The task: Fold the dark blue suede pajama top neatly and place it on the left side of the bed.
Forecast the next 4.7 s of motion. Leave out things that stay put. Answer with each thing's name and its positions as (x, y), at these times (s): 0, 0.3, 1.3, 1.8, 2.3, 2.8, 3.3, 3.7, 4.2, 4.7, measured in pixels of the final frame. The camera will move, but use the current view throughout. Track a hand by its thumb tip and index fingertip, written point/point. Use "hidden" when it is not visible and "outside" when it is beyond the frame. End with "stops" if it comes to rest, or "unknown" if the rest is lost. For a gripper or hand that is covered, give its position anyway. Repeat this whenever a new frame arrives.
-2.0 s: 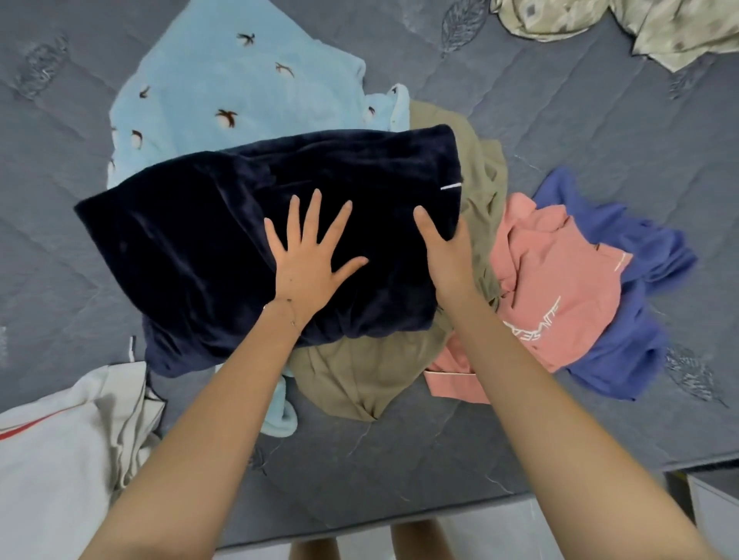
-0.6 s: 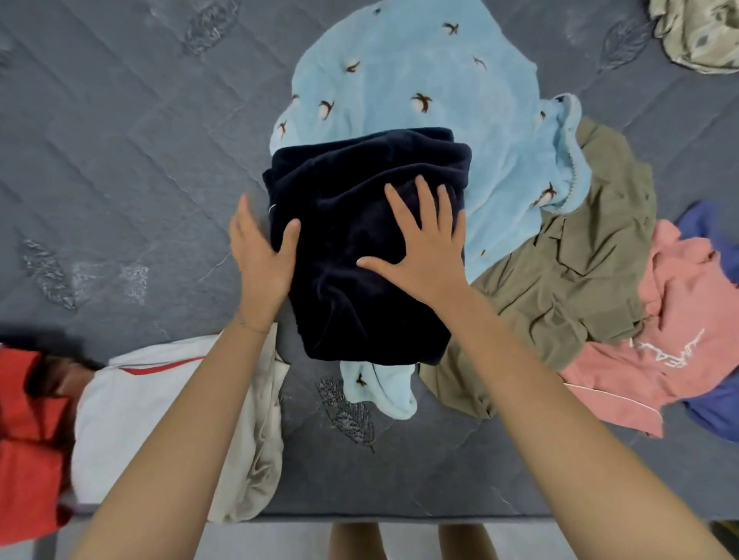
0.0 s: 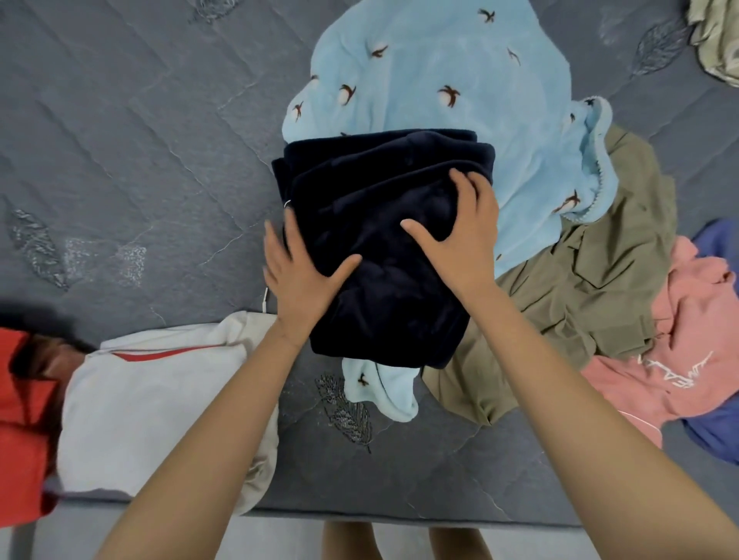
dark blue suede pajama top: (385, 246) (381, 249) (414, 267) (387, 275) (379, 300) (297, 441) outside (85, 494) (171, 423) (139, 428)
left hand: (361, 255)/(289, 211) (347, 270)/(313, 258) (381, 257)/(368, 201) (327, 294)/(281, 264) (305, 306)/(311, 293) (128, 425)/(201, 394) outside outside (68, 392)/(69, 370) outside
right hand: (406, 214)/(456, 169) (421, 179)/(482, 152) (481, 303)/(491, 306) (428, 277)/(490, 237) (437, 291)/(434, 275) (415, 420)/(404, 356) outside/(127, 448) (161, 482)/(179, 470) (220, 431)/(260, 415) (173, 542)/(270, 474)

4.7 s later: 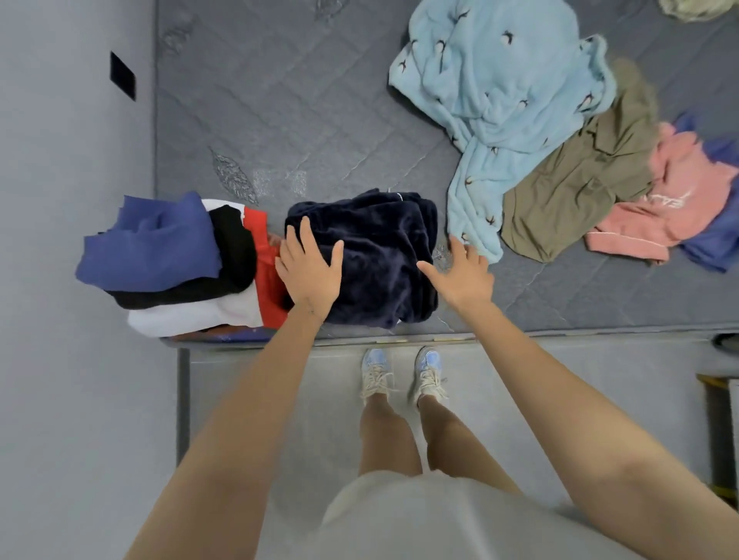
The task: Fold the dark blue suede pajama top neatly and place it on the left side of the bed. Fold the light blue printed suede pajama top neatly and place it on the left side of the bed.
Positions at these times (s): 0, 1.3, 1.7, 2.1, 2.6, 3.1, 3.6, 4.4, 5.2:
light blue printed pajama top: (502, 92) (502, 92) (502, 92) (502, 92) (505, 83) (585, 42) (676, 102) (738, 138) (685, 172)
left hand: (339, 239)/(302, 224) (575, 212)/(548, 172) (543, 152)/(519, 114) (504, 123)/(481, 93) (487, 105)/(487, 109) (576, 25)/(581, 36) outside outside outside/(697, 22)
right hand: (420, 259)/(455, 235) (645, 234)/(677, 181) (616, 170)/(647, 119) (563, 127)/(593, 91) (532, 126)/(548, 118) (570, 94)/(594, 50) (715, 16)/outside outside outside

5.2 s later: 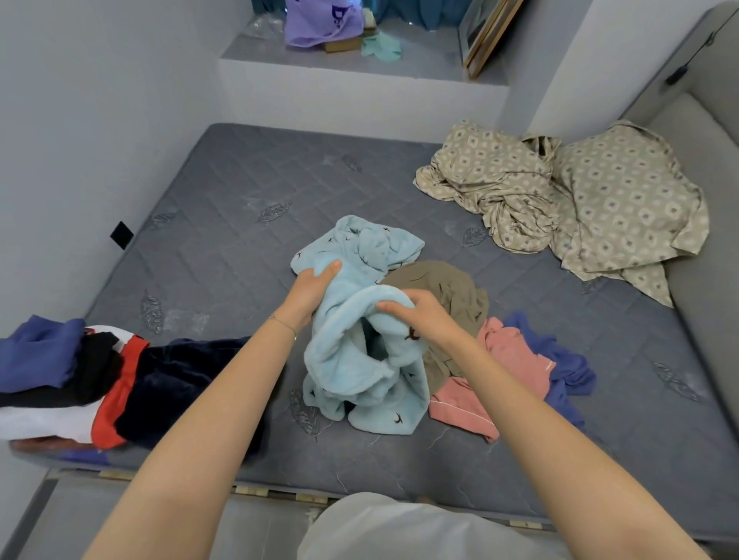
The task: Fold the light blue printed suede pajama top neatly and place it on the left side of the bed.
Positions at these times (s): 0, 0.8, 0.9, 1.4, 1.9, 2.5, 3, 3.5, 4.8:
light blue printed pajama top: (364, 352) (355, 352) (356, 350) (340, 335) (344, 332) (364, 322) (349, 302) (375, 294) (374, 356)
left hand: (339, 260)/(343, 268) (337, 316)/(331, 313) (323, 300)/(322, 305) (309, 255)/(316, 266) (302, 256)/(319, 270) (357, 320)/(352, 291) (308, 217)/(310, 211) (331, 183)/(331, 205) (403, 306)/(408, 291)
right hand: (377, 305)/(384, 315) (376, 256)/(368, 281) (373, 260)/(367, 284) (351, 325)/(363, 283) (360, 284)/(362, 282) (395, 245)/(388, 263) (372, 235)/(371, 229) (393, 197)/(395, 210) (419, 320)/(430, 320)

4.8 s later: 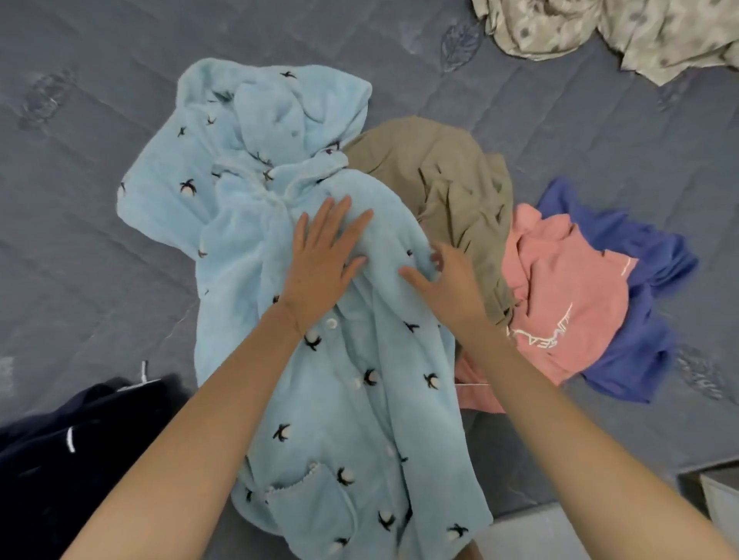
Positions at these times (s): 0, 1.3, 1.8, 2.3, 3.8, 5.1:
light blue printed pajama top: (335, 352) (382, 321) (410, 308) (436, 312) (447, 300) (343, 338)
left hand: (362, 252)/(364, 215) (458, 174)/(445, 182) (534, 212)/(512, 205) (557, 214)/(530, 226) (534, 212)/(517, 228) (267, 319)/(247, 282)
right hand: (401, 269)/(420, 256) (495, 268)/(489, 280) (549, 250)/(554, 250) (573, 288)/(568, 309) (651, 322)/(645, 318) (350, 310)/(363, 258)

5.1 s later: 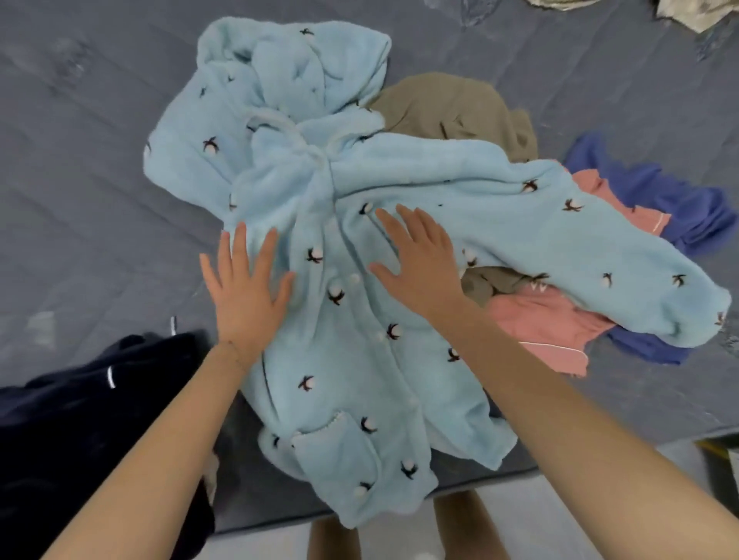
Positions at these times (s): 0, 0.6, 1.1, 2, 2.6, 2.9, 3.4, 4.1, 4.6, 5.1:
light blue printed pajama top: (364, 289) (335, 306) (304, 306) (285, 305) (280, 309) (251, 320) (257, 320) (141, 348) (178, 332) (208, 313)
left hand: (289, 270)/(269, 233) (214, 251)/(212, 250) (217, 244)/(229, 244) (155, 248)/(149, 261) (165, 303)/(187, 288) (135, 277)/(148, 277) (130, 311)/(139, 294) outside/(1, 306) outside outside
right hand: (371, 259)/(383, 207) (288, 265)/(298, 224) (220, 219)/(210, 187) (153, 253)/(163, 233) (149, 223)/(162, 221) (89, 258)/(139, 260) (89, 252)/(133, 255) outside/(17, 267) (8, 266)/(26, 257) (41, 278)/(55, 278)

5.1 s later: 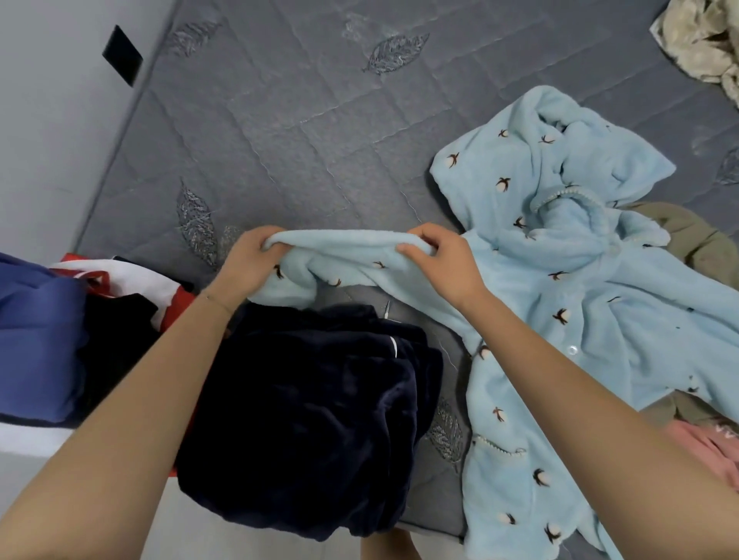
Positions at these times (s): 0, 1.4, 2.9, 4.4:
light blue printed pajama top: (566, 352) (568, 369) (592, 401) (556, 386)
left hand: (285, 242)/(292, 248) (516, 413)/(504, 368) (511, 502)/(513, 495) (438, 502)/(433, 514)
right hand: (400, 244)/(405, 248) (564, 413)/(588, 374) (539, 474)/(538, 475) (493, 487)/(503, 447)

